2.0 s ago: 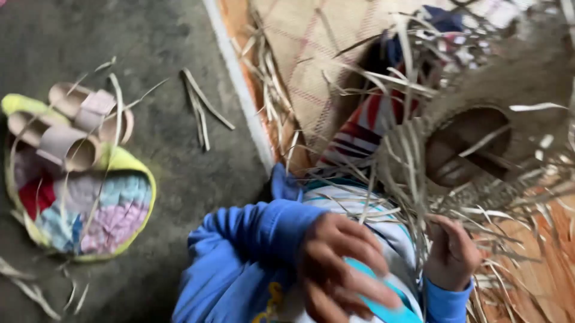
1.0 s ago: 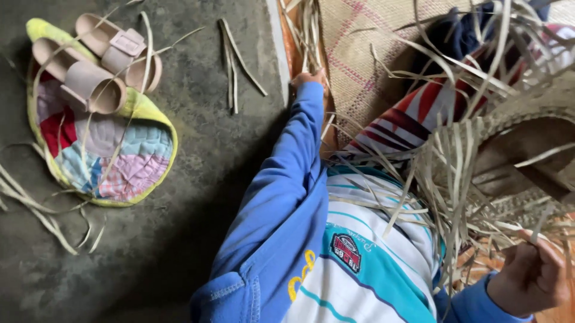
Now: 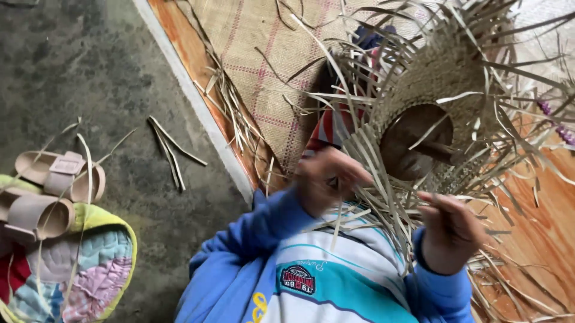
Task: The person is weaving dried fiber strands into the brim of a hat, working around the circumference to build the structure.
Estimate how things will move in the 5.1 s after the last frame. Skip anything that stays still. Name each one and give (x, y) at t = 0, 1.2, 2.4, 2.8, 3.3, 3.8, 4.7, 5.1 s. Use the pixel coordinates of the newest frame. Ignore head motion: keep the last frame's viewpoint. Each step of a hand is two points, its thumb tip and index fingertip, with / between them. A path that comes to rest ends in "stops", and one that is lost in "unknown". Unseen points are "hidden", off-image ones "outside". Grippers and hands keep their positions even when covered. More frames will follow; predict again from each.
long dried fiber strand: (370, 182) (414, 175) (364, 123) (361, 196) (368, 204) (353, 185) (353, 192) (354, 192)
left hand: (359, 182)/(362, 180) (412, 169)/(415, 165) (313, 157)/(318, 157) (350, 185)/(351, 181) (367, 201)/(360, 194) (360, 194)/(358, 193) (347, 188)/(352, 193) (346, 187)/(356, 189)
right hand: (426, 209)/(434, 200) (413, 187)/(407, 191) (514, 199)/(505, 198) (385, 212)/(378, 206) (383, 214)/(383, 211) (380, 207)/(381, 209) (372, 204)/(376, 211) (372, 206)/(375, 210)

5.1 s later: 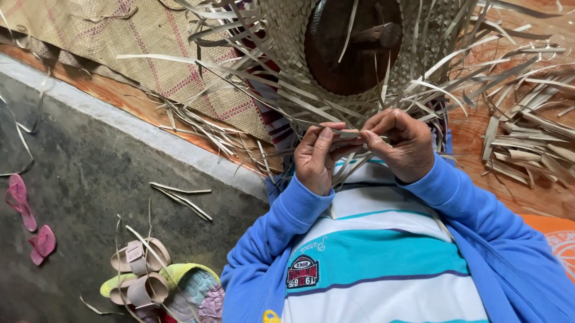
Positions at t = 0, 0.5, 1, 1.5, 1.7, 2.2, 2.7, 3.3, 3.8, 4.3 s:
partly woven straw hat on a wooden form: (356, 45) (356, 45) (356, 45) (356, 45) (356, 45) (356, 45) (356, 45) (356, 45) (323, 1) (329, 3)
long dried fiber strand: (338, 131) (337, 134) (357, 145) (357, 147) (361, 144) (424, 107) (346, 157) (303, 127) (290, 119) (298, 93)
left hand: (326, 133)/(340, 125) (339, 156)/(345, 166) (349, 142)/(348, 139) (347, 148)/(349, 147) (343, 151)/(343, 150) (312, 164)/(314, 163) (348, 158)/(350, 157) (309, 128)/(307, 125) (278, 159)/(278, 157) (294, 107)/(292, 104)
right hand: (365, 133)/(371, 136) (367, 133)/(375, 136) (364, 144)/(374, 146) (362, 145)/(364, 148) (380, 129)/(382, 129) (566, 24)/(570, 37) (348, 158)/(336, 159) (301, 125)/(297, 128) (298, 72)/(301, 76) (302, 78)/(301, 75)

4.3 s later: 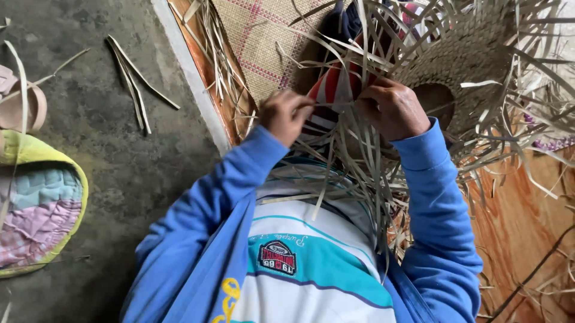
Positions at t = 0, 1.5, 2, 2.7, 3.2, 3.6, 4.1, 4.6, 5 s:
partly woven straw hat on a wooden form: (436, 88) (440, 89) (442, 86) (441, 96) (445, 108) (445, 109) (443, 93) (464, 100) (453, 94)
long dried fiber strand: (334, 104) (350, 102) (352, 102) (407, 88) hidden hidden hidden (377, 97) (387, 97)
left hand: (309, 107)/(310, 104) (343, 105)/(342, 102) (346, 107)/(343, 101) (344, 109)/(339, 104) (345, 107)/(340, 102) (339, 108)/(337, 110) (337, 100)/(336, 99) (342, 106)/(340, 105) (344, 110)/(340, 107)
right hand: (361, 101)/(362, 99) (362, 99)/(362, 93) (361, 100)/(364, 94) (468, 78)/(470, 78) outside outside (409, 116)/(410, 102) (405, 87)/(401, 94) (434, 84)/(426, 85)

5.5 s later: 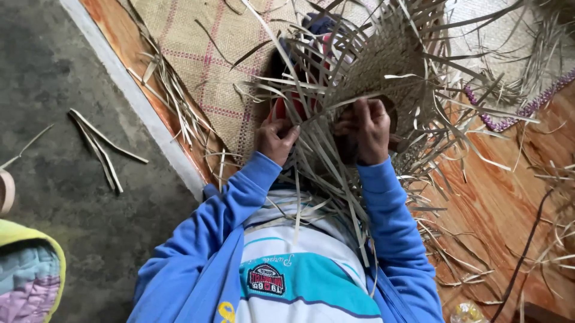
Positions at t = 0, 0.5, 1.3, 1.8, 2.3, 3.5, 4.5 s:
partly woven straw hat on a wooden form: (379, 97) (378, 94) (370, 93) (368, 94) (366, 95) (370, 96) (376, 96)
right hand: (362, 99)/(357, 105) (317, 125)/(311, 118) (300, 117)/(306, 111) (297, 132)/(297, 128) (298, 133)/(295, 127) (304, 134)/(305, 132) (306, 109)/(313, 104)

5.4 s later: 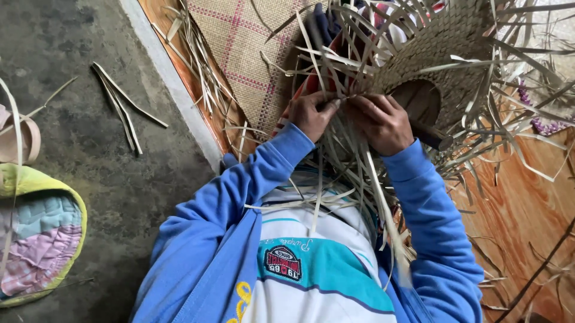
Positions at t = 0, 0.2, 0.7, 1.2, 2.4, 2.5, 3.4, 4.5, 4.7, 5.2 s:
partly woven straw hat on a wooden form: (427, 85) (428, 85) (427, 86) (425, 85) (423, 86) (424, 87) (426, 86) (425, 92) (428, 94) (419, 106)
right hand: (350, 106)/(346, 106) (352, 108)/(349, 104) (366, 96)/(359, 91) (361, 102)/(358, 95) (346, 114)/(347, 109) (347, 106)/(347, 107) (353, 95)/(358, 97) (364, 125)/(360, 118) (361, 107)/(361, 104) (388, 69)/(400, 76)

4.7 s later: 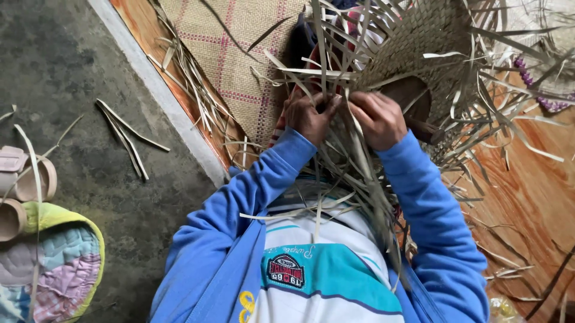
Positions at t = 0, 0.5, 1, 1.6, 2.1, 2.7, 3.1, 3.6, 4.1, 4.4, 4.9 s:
partly woven straw hat on a wooden form: (413, 83) (408, 95) (407, 95) (414, 97) (408, 98) (408, 91) (405, 85) (405, 85) (403, 83) (404, 82) (409, 82)
left hand: (338, 98)/(334, 101) (335, 107)/(335, 105) (338, 104)/(333, 100) (342, 101)/(333, 105) (337, 99)/(334, 100) (336, 81)/(315, 110) (320, 114)/(318, 114) (321, 113)/(319, 110) (322, 112)/(324, 109) (322, 112)/(324, 110) (317, 109)/(322, 110)
right hand: (346, 106)/(347, 103) (366, 65)/(379, 71) (353, 95)/(361, 96) (348, 122)/(347, 116) (394, 318)/(408, 307) (330, 137)/(330, 134) (336, 125)/(330, 126) (322, 111)/(320, 106) (338, 121)/(325, 119) (333, 117)/(325, 121) (323, 90)/(328, 91)

